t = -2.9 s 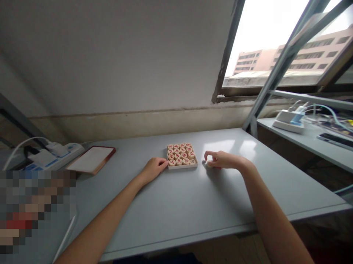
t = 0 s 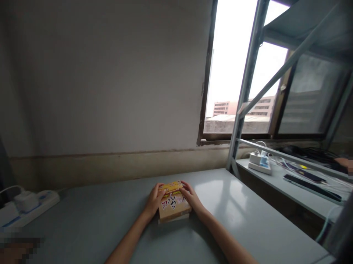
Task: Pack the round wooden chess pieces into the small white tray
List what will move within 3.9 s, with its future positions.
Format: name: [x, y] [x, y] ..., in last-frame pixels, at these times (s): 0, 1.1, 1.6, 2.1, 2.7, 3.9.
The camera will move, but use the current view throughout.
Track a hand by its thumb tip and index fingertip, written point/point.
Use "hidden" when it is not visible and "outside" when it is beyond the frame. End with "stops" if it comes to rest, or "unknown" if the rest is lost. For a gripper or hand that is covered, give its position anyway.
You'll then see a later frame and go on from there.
yellow and red box lid: [173, 200] [168, 206] [158, 195] [159, 195] [162, 178] [90, 200]
small white tray: [174, 216] [174, 216] [174, 216] [174, 216] [174, 216] [160, 195]
left hand: [164, 189]/[164, 186] [161, 195]/[167, 188] [148, 190]/[145, 184] [150, 192]/[149, 193] [158, 188]/[152, 175] [147, 194]/[150, 189]
right hand: [182, 189]/[181, 182] [174, 202]/[174, 188] [165, 190]/[167, 179] [166, 193]/[168, 183] [182, 184]/[188, 171] [169, 184]/[171, 177]

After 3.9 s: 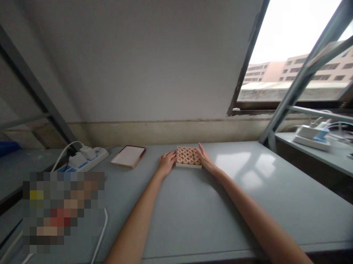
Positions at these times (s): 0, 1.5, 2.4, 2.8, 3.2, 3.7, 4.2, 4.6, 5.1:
small white tray: [189, 158] [181, 170] stops
round wooden chess piece: [195, 150] [191, 160] [193, 161] [208, 157] stops
round wooden chess piece: [196, 153] [196, 153] [196, 153] [196, 153] [192, 164] [210, 160] stops
round wooden chess piece: [197, 158] [197, 158] [197, 158] [197, 158] [197, 158] [197, 158] [197, 158] [197, 158] [192, 171]
right hand: [197, 150]/[197, 144] [191, 161]/[190, 159] [191, 159]/[193, 159] [206, 154]/[206, 153] [193, 168]/[191, 165] [206, 162]/[209, 162] [208, 161]/[214, 166] [206, 152]/[206, 159] [192, 173]/[190, 168]

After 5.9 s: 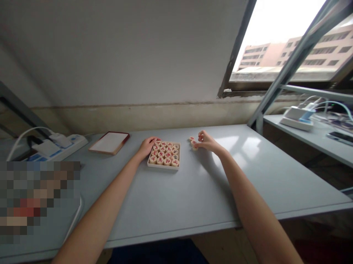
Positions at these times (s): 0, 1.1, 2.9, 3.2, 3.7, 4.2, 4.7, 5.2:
round wooden chess piece: [175, 163] [187, 155] hidden [227, 148] stops
round wooden chess piece: [195, 147] hidden hidden [226, 144] stops
round wooden chess piece: [170, 145] [170, 145] [170, 145] [170, 145] [170, 145] [190, 133] [206, 135] [225, 137]
right hand: [193, 144]/[196, 138] [189, 158]/[189, 155] [221, 138]/[217, 127] [184, 143]/[170, 137] [171, 148]/[167, 145] [190, 132]/[188, 130] [218, 134]/[212, 124] [174, 153]/[169, 146]

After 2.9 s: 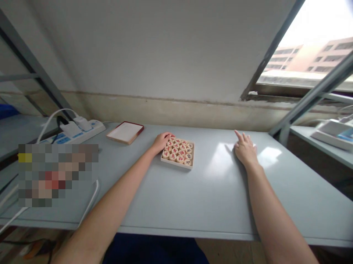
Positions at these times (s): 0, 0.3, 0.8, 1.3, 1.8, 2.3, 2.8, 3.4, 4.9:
round wooden chess piece: [184, 144] [184, 144] [183, 143] [207, 133] [226, 138] [247, 143] hidden hidden hidden
round wooden chess piece: [183, 148] [183, 148] [183, 148] [183, 148] [183, 148] [185, 146] [220, 144] hidden hidden
right hand: [238, 144]/[236, 131] [200, 143]/[186, 134] [186, 145]/[181, 142] [208, 132]/[206, 130] [238, 139]/[231, 127] [188, 151]/[184, 144] [223, 140]/[223, 139] [235, 142]/[240, 140] [182, 154]/[177, 149]

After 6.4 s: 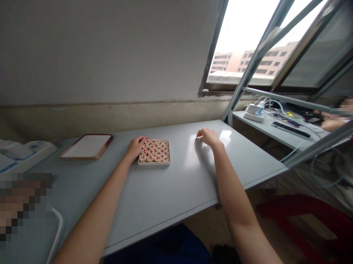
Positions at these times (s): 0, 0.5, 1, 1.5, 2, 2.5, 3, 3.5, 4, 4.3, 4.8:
round wooden chess piece: [158, 158] [161, 154] [162, 154] [196, 143] [200, 141] [204, 138] [204, 138] hidden hidden hidden hidden
round wooden chess piece: hidden hidden hidden [152, 143] [152, 143] [157, 146] [161, 146] [192, 134] [196, 131] stops
round wooden chess piece: hidden hidden hidden hidden hidden hidden [156, 153] [156, 153] [156, 153] [157, 152] [163, 143]
left hand: [145, 139]/[148, 140] [145, 139]/[148, 140] [145, 139]/[148, 141] [145, 139]/[148, 141] [145, 139]/[148, 140] [150, 145]/[155, 143] [148, 147]/[155, 143] [148, 146]/[154, 143] [149, 146]/[155, 143] stops
right hand: [201, 137]/[197, 137] [163, 158]/[159, 155] [162, 158]/[159, 153] [196, 142]/[194, 140] [194, 136]/[190, 137] [162, 148]/[156, 144] [162, 147]/[162, 144] [192, 132]/[193, 130] [171, 145]/[165, 141] [162, 154]/[157, 151] [163, 145]/[163, 140]

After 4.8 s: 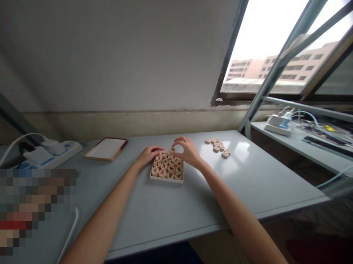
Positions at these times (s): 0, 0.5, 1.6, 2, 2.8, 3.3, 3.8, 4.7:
round wooden chess piece: [172, 150] [209, 145] [210, 144] hidden hidden hidden hidden hidden
round wooden chess piece: [164, 166] [164, 166] [172, 155] [207, 148] [208, 146] hidden hidden hidden
round wooden chess piece: [163, 173] [163, 173] [163, 173] [163, 173] [162, 171] [194, 150] [204, 153] hidden
right hand: [173, 153]/[173, 147] [209, 143]/[210, 140] [175, 156]/[175, 150] [207, 146]/[208, 144] [163, 173]/[158, 168] [193, 151]/[190, 151] [207, 151]/[202, 151] [214, 147]/[211, 140]

